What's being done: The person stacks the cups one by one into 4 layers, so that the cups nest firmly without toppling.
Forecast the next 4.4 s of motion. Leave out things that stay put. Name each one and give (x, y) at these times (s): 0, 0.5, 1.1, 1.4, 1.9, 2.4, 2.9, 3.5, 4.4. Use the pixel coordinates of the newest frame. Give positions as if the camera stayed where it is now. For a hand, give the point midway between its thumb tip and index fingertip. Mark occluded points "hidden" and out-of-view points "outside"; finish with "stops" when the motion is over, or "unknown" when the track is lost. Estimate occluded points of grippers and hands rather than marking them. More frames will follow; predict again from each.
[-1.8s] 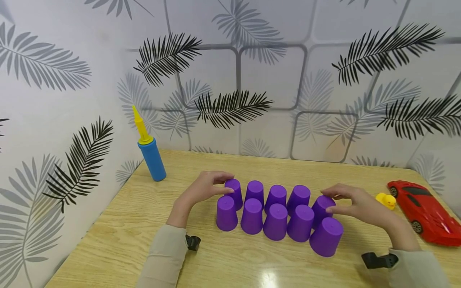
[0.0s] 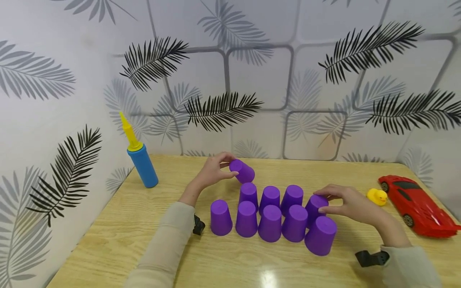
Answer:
purple plastic cup: (316, 208) (316, 208) (316, 208) (319, 207) (315, 187) (289, 175) (277, 176) (268, 175) (267, 176)
left hand: (238, 165) (244, 167) (250, 164) (249, 163) (229, 167) (219, 196) (221, 203) stops
right hand: (311, 198) (311, 198) (311, 198) (315, 198) (316, 181) (294, 170) (280, 170) (269, 166) (272, 162)

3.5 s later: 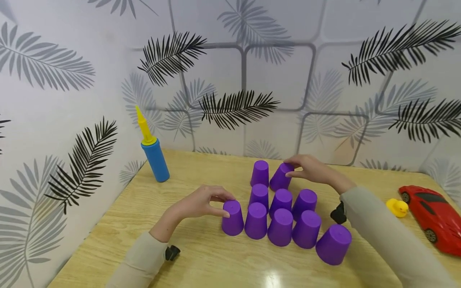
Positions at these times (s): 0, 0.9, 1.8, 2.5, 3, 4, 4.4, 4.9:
purple plastic cup: (232, 218) (232, 218) (236, 172) (289, 154) (302, 169) (300, 178) stops
purple plastic cup: (333, 245) (333, 245) (333, 245) (334, 245) (334, 244) (335, 244) (336, 245) (350, 225)
left hand: (234, 203) (233, 204) (229, 164) (283, 148) (302, 162) (300, 168) (301, 166) (276, 152)
right hand: (282, 168) (286, 163) (332, 218) (332, 229) (334, 229) (334, 229) (335, 229) (350, 211)

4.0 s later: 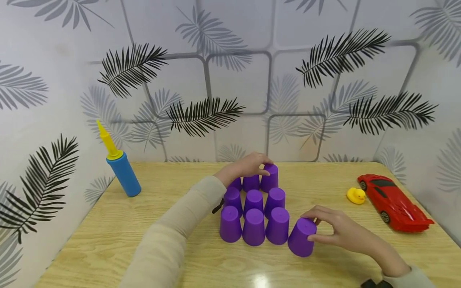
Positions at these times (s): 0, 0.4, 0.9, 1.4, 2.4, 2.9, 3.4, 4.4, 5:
purple plastic cup: (230, 224) (230, 224) (230, 224) (230, 224) (230, 225) (229, 225) (214, 203) (235, 157) (240, 156)
purple plastic cup: (302, 237) (302, 237) (314, 217) (305, 183) (287, 180) stops
left hand: (269, 168) (270, 166) (244, 155) (221, 189) (229, 210) (228, 211) (211, 190) (230, 149) (240, 146)
right hand: (300, 222) (300, 222) (313, 204) (306, 177) (285, 169) (289, 166) (290, 188) (273, 213) (273, 213)

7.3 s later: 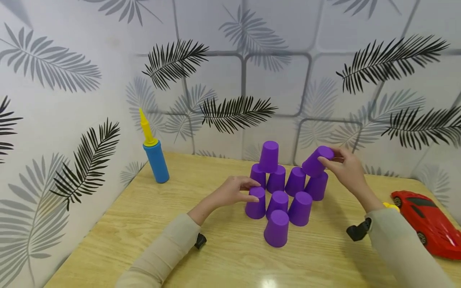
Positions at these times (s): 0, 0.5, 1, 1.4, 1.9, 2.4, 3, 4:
purple plastic cup: (256, 203) (256, 203) (254, 203) (253, 188) (277, 154) (295, 150) (293, 159) (291, 158)
left hand: (258, 190) (258, 190) (258, 190) (250, 175) (267, 150) (293, 146) (295, 152) (294, 148)
right hand: (316, 152) (309, 151) (316, 168) (299, 193) (299, 197) stops

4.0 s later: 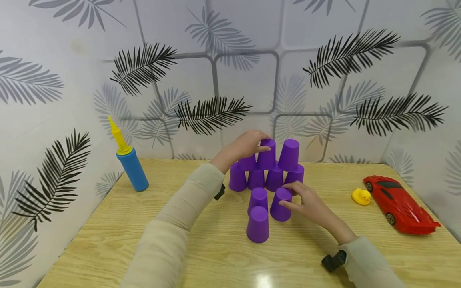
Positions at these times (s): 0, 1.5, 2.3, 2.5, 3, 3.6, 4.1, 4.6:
purple plastic cup: (281, 205) (309, 137) (287, 129) (284, 128) stops
purple plastic cup: (258, 225) (258, 225) (250, 230) (249, 230) (248, 230) (241, 229) (224, 164) (236, 132)
left hand: (269, 145) (257, 211) (249, 215) (248, 216) (247, 216) (240, 212) (215, 155) (226, 127)
right hand: (278, 193) (314, 132) (287, 120) (282, 120) (278, 119) (291, 135) (267, 180) (254, 195)

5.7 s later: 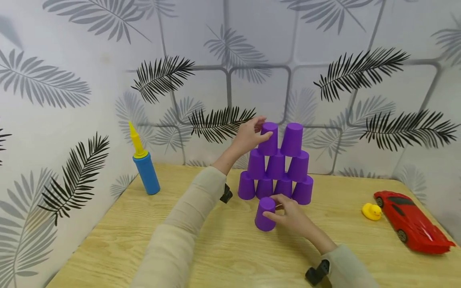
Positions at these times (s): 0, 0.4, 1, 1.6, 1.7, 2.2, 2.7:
purple plastic cup: (266, 214) (266, 215) (278, 222) (298, 187) (303, 173) (310, 119) (290, 105)
left hand: (267, 127) (266, 128) (244, 155) (245, 174) stops
right hand: (263, 203) (264, 202) (274, 209) (301, 178) (308, 167) (314, 117) (291, 102)

